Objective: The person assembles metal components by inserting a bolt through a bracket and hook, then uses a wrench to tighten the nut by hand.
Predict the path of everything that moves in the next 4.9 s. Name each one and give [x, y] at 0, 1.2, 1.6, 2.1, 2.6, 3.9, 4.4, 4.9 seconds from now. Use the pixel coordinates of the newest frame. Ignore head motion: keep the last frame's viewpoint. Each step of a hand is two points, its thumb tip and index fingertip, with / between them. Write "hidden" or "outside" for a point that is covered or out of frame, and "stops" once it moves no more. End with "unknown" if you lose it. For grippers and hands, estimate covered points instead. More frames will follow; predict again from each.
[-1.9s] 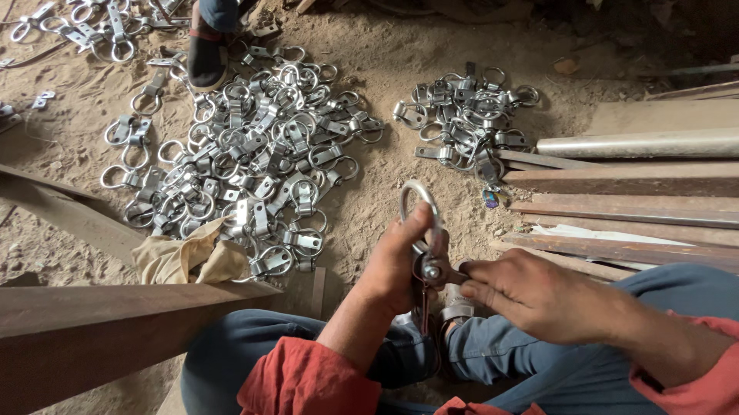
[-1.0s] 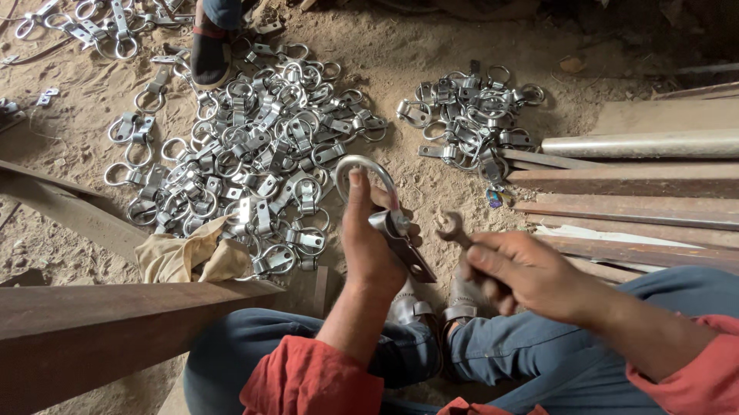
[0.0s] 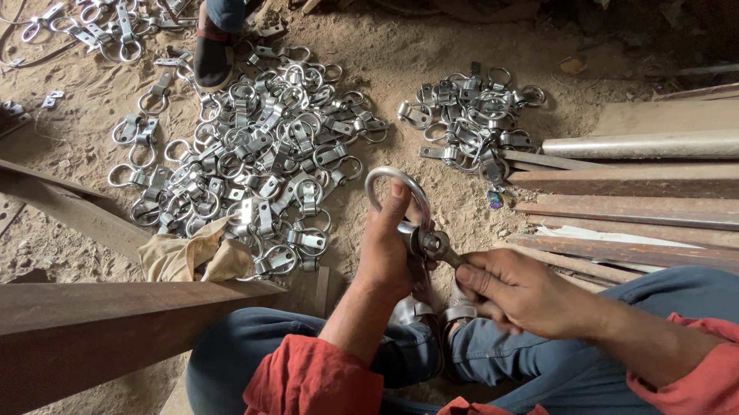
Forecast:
steel ring hook with bracket: [410, 227] [409, 211] [405, 209] [407, 214] [408, 207] [421, 194] [383, 210] [407, 211]
open-ended wrench: [457, 262] [539, 241] [459, 216] [498, 178] [466, 207] [507, 178] [461, 222] [495, 220]
left hand: [394, 183]/[413, 208] [346, 186]/[412, 176] [344, 183]/[415, 172] [337, 182]/[405, 162] [344, 169]/[397, 137] [416, 207]/[430, 173] [327, 173]/[383, 154] [325, 181]/[400, 153]
right hand: [463, 273]/[484, 303] [548, 242]/[516, 239] [481, 238]/[475, 225] [494, 213]/[478, 214] [480, 226]/[455, 231] [513, 210]/[487, 219] [477, 250]/[470, 252] [545, 238]/[537, 228]

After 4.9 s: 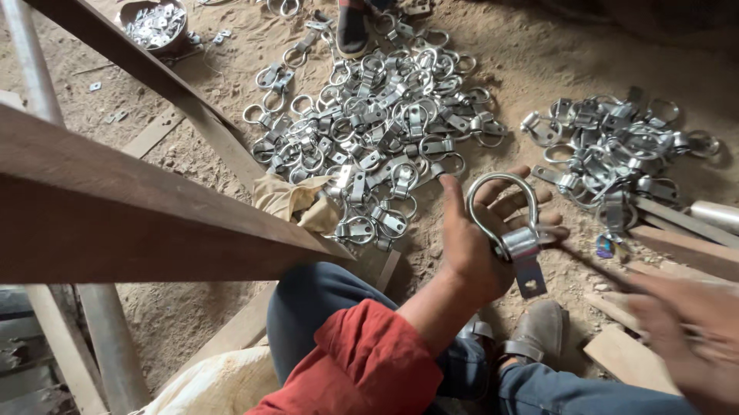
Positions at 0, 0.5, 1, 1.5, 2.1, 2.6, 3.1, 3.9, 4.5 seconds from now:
steel ring hook with bracket: [515, 233] [515, 221] [496, 218] [506, 224] [518, 248] [544, 237] [525, 220] [478, 198] [524, 296]
open-ended wrench: [600, 271] [600, 320] outside [562, 254] [617, 294] [686, 235] [677, 263] outside outside
left hand: [439, 175]/[528, 171] [451, 167]/[521, 166] [427, 171]/[495, 164] [433, 168]/[506, 165] [438, 170]/[531, 178] [573, 232]/[579, 219] [547, 213]/[553, 197] [492, 188]/[497, 187] [552, 301]/[528, 283]
right hand: [660, 313]/[652, 298] [628, 341]/[611, 313] [690, 319]/[678, 283] [598, 277]/[592, 261] [624, 267]/[609, 282] [716, 247]/[695, 294] [663, 274]/[648, 321] outside outside

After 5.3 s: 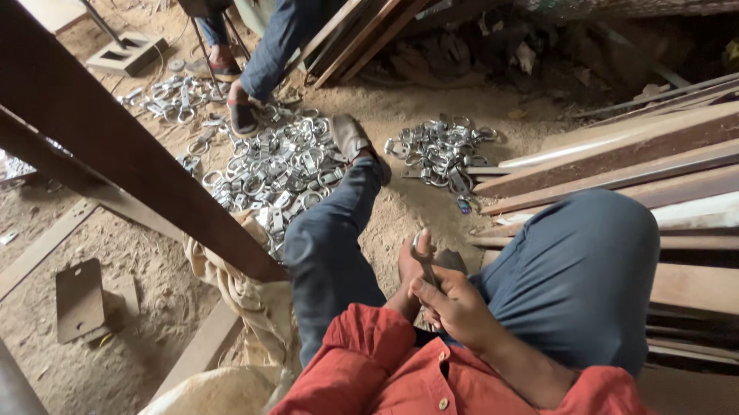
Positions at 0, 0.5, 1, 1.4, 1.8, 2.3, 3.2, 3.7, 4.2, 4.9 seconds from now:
steel ring hook with bracket: [417, 240] [412, 238] [374, 236] [365, 234] [382, 220] [370, 243] [375, 257] [369, 254] [373, 252] [381, 256]
open-ended wrench: [428, 272] [433, 290] [428, 298] [417, 282] [419, 241] [414, 246] [414, 250] [414, 250] [414, 250] [415, 256]
left hand: [426, 230]/[429, 240] [408, 222]/[418, 228] [370, 221]/[379, 222] [362, 221]/[369, 219] [384, 221]/[385, 204] [335, 217]/[356, 205] [329, 229]/[356, 222] [326, 235]/[358, 225] [323, 228]/[353, 216] [330, 224]/[362, 215]
right hand: [417, 280]/[416, 296] [415, 308]/[421, 321] [414, 319]/[417, 329] [404, 298]/[406, 311] [424, 236]/[404, 248] [404, 252]/[396, 254] [413, 260]/[399, 270] unknown

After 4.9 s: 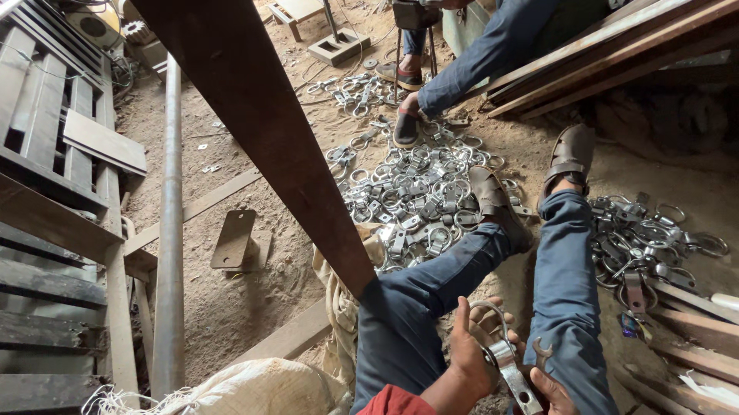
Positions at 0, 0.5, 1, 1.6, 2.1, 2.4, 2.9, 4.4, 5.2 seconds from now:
steel ring hook with bracket: [501, 350] [503, 343] [507, 353] [539, 388] outside outside [616, 240] [551, 241] [535, 207]
open-ended wrench: [540, 363] [542, 361] [545, 368] [603, 414] outside outside [697, 284] [572, 263] [564, 237]
left hand: [458, 297]/[499, 301] [457, 295]/[495, 296] [491, 312]/[517, 313] [475, 340]/[510, 329] [488, 392]/[522, 353] outside/[578, 405] [606, 203]/[648, 217] [549, 222]/[564, 232] [498, 173]/[550, 179]
right hand: [536, 369]/[518, 376] [535, 370]/[522, 378] [546, 373]/[523, 383] outside outside outside [668, 313]/[651, 302] [559, 266]/[549, 276] [572, 240]/[569, 264]

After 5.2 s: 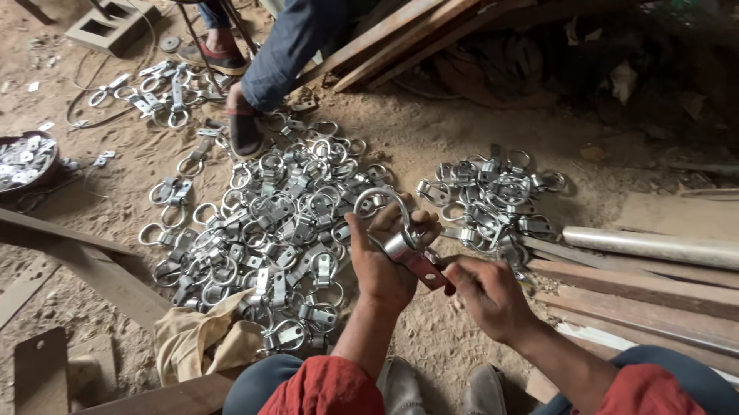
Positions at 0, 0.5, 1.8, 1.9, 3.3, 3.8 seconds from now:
steel ring hook with bracket: [398, 240] [413, 246] [419, 243] [419, 242] hidden hidden
open-ended wrench: [440, 263] [451, 255] [452, 255] [452, 255] [521, 233] [514, 221]
left hand: [342, 217]/[405, 198] [361, 218]/[428, 214] [435, 234]/[427, 200] [435, 234]/[427, 200] [298, 194]/[280, 182] [334, 209]/[328, 206]
right hand: [447, 271]/[454, 289] [455, 263]/[456, 262] [451, 260]/[444, 270] [451, 260]/[443, 271] [498, 219]/[501, 217] [494, 220]/[492, 215]

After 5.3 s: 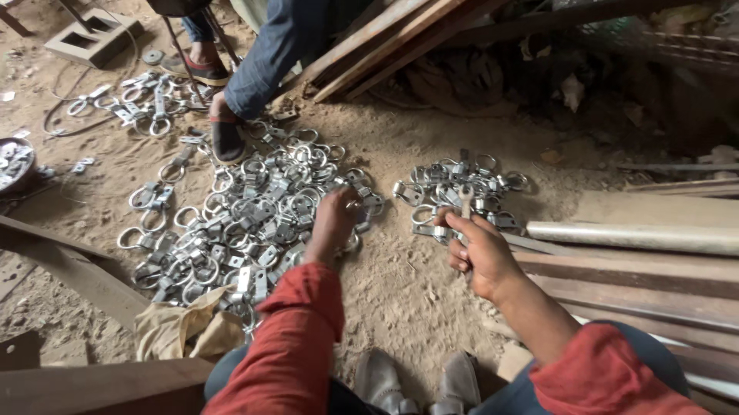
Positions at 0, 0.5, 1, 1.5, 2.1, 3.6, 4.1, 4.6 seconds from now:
open-ended wrench: [465, 219] [448, 264] [430, 262] [496, 230] [466, 248] [431, 262] [430, 257] [438, 265]
steel ring hook with bracket: [360, 205] [422, 263] [411, 283] [452, 263] [418, 271] [373, 248] [378, 247] [389, 253]
left hand: [357, 205]/[360, 196] [418, 236]/[415, 203] [408, 263]/[415, 251] [398, 298]/[425, 267] [422, 251]/[423, 270] [355, 229]/[376, 240] [374, 239]/[380, 233] [374, 234]/[393, 243]
right hand: [455, 218]/[447, 218] [446, 241]/[423, 257] [426, 260]/[422, 275] [470, 241]/[467, 242] [453, 243]/[440, 237] [434, 266]/[420, 240] [430, 270]/[420, 242] [435, 279]/[427, 249]

